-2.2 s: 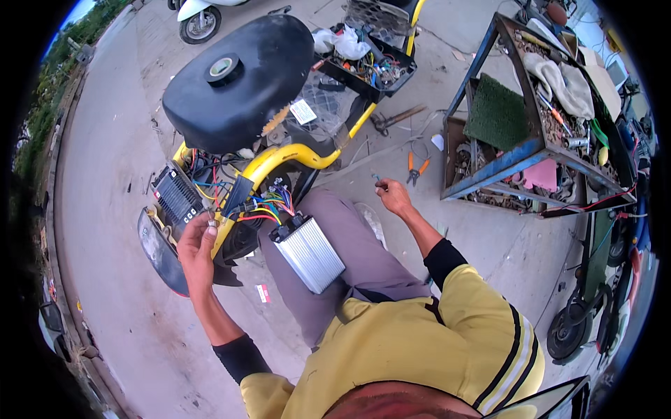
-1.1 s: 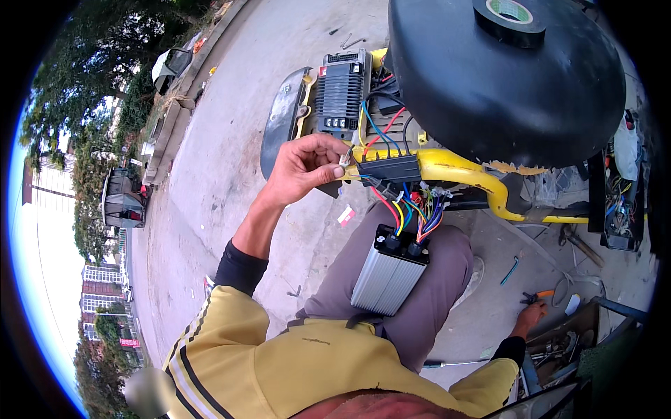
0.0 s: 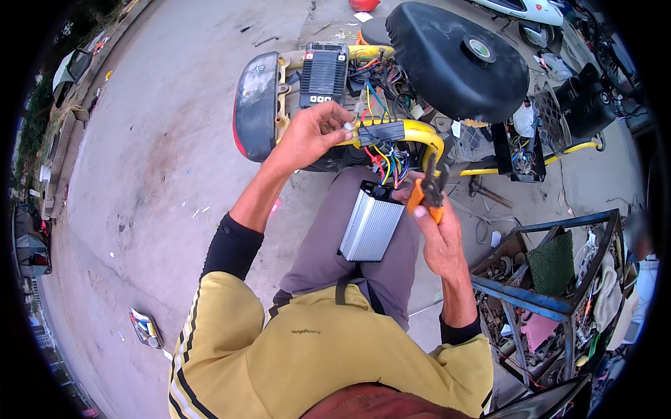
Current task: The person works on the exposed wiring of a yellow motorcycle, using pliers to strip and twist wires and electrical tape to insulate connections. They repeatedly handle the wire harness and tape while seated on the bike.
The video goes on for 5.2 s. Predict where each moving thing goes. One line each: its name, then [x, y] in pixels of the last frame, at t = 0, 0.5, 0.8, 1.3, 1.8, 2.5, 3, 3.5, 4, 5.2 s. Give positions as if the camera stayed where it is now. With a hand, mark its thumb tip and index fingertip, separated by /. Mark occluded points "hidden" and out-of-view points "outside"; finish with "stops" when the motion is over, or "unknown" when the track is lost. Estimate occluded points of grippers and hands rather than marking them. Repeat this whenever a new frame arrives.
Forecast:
orange-handled wire stripping pliers: [430, 191] [376, 155] [373, 155] [372, 152] [376, 151] [369, 150] [380, 144] [400, 140] [387, 120] [343, 122]
thin wires with white connector: [349, 127] [352, 128] [352, 128] [351, 128] [354, 124] [358, 125] [360, 114] [351, 124] [361, 122] hidden
left hand: [347, 135]/[347, 123] [349, 136]/[350, 124] [351, 136]/[351, 124] [351, 136]/[351, 125] [353, 132]/[355, 117] [354, 132]/[356, 116] [356, 115]/[358, 102] [352, 129]/[352, 114] [353, 120]/[347, 116] [349, 127]/[348, 110]
right hand: [414, 209]/[411, 179] [391, 176]/[401, 154] [390, 175]/[399, 159] [392, 170]/[403, 166] [392, 165]/[400, 163] [370, 166]/[374, 177] [381, 159]/[379, 172] [396, 158]/[400, 155] [382, 134]/[389, 118] [361, 128]/[356, 110]

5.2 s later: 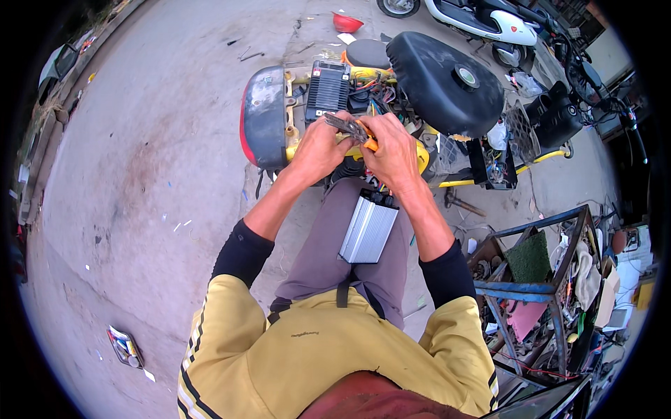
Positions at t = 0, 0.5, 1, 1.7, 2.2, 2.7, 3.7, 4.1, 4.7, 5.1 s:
orange-handled wire stripping pliers: [358, 133] [385, 152] [380, 164] [377, 164] [378, 165] [373, 166] [387, 158] [413, 142] [396, 104] [397, 132]
thin wires with white connector: hidden [353, 135] [353, 139] [351, 141] [352, 142] [354, 137] [368, 140] [368, 141] [374, 142] [378, 141]
left hand: [352, 139]/[351, 124] [351, 143]/[354, 131] [349, 148]/[358, 134] [349, 151]/[358, 132] [349, 147]/[357, 130] [349, 144]/[354, 127] [366, 133]/[373, 123] [367, 127]/[367, 128] stops
right hand: [363, 140]/[362, 124] [393, 164]/[397, 147] [393, 181]/[396, 164] [385, 180]/[390, 179] [381, 179]/[388, 179] [365, 182]/[370, 191] [381, 166]/[373, 181] [389, 156]/[388, 153] [380, 117]/[386, 109] [389, 144]/[403, 130]

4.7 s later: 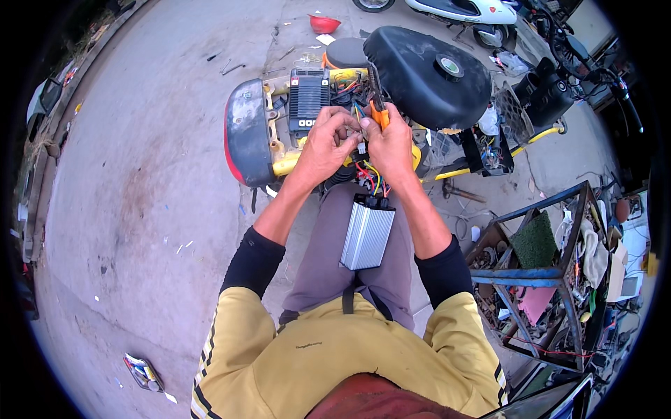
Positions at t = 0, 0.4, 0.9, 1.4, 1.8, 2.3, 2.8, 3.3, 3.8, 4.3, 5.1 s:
orange-handled wire stripping pliers: [379, 106] [383, 135] [382, 148] [381, 147] [381, 146] [398, 139] [437, 170] [428, 236] [426, 248] stops
thin wires with white connector: [362, 146] [366, 144] [363, 144] [364, 144] [363, 143] [360, 146] [354, 144] [348, 145] [345, 145] [340, 145] [358, 149]
left hand: [355, 136]/[354, 129] [356, 133]/[354, 127] [355, 133]/[354, 131] [354, 133]/[353, 132] [355, 133]/[352, 130] [352, 135]/[349, 133] [348, 131]/[349, 131] [343, 129]/[342, 126] [338, 127]/[337, 127] [335, 128]/[332, 127] [353, 158]/[355, 147]
right hand: [365, 119]/[370, 110] [377, 146]/[390, 129] [388, 166]/[395, 144] [390, 164]/[394, 147] [392, 161]/[396, 151] [400, 153]/[406, 143] [428, 176]/[442, 161] [420, 243]/[434, 236] [419, 254]/[434, 245] [365, 171]/[376, 152] [369, 161]/[374, 152]

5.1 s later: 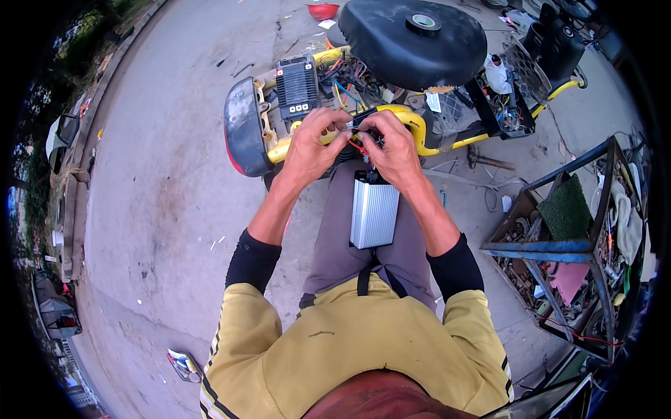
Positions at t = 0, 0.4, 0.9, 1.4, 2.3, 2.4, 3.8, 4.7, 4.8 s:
thin wires with white connector: [349, 125] [350, 123] [348, 126] [350, 121] [338, 117] [337, 116] [333, 120] stops
left hand: [347, 134]/[346, 123] [346, 133]/[347, 131] [343, 131]/[341, 125] [335, 110]/[333, 104] [330, 115]/[330, 112] [331, 116]/[330, 112] [326, 115]/[324, 109] stops
right hand: [364, 136]/[366, 125] [362, 134]/[366, 127] [355, 134]/[358, 128] [356, 122]/[359, 121] [345, 116]/[350, 112] [344, 115]/[349, 112] [337, 115]/[336, 103] [337, 120]/[340, 118] [335, 120]/[337, 117]

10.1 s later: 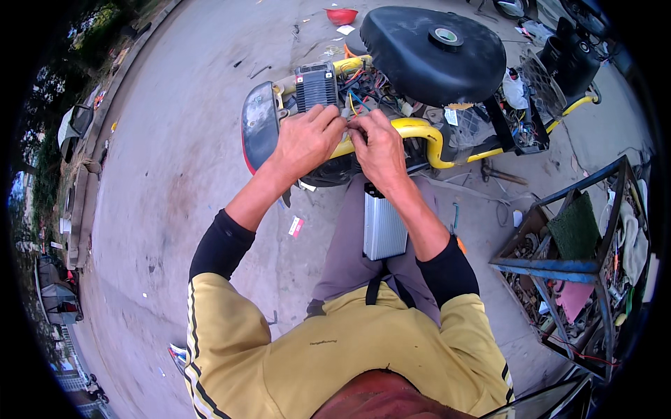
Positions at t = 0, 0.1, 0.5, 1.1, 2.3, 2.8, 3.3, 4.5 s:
thin wires with white connector: [347, 130] [348, 128] [342, 134] [348, 132] [356, 135] [357, 135] [364, 139] [363, 133]
left hand: [341, 130]/[339, 124] [342, 128]/[337, 125] [342, 127]/[339, 127] [348, 122]/[339, 127] [351, 125]/[349, 126] [352, 126]/[350, 119] [363, 131]/[355, 129] [361, 121]/[364, 112]
right hand: [353, 132]/[353, 126] [353, 133]/[352, 127] [354, 133]/[354, 126] [356, 132]/[357, 125] [364, 134]/[364, 127] [365, 132]/[364, 127] [373, 124]/[370, 123] [373, 127]/[373, 122]

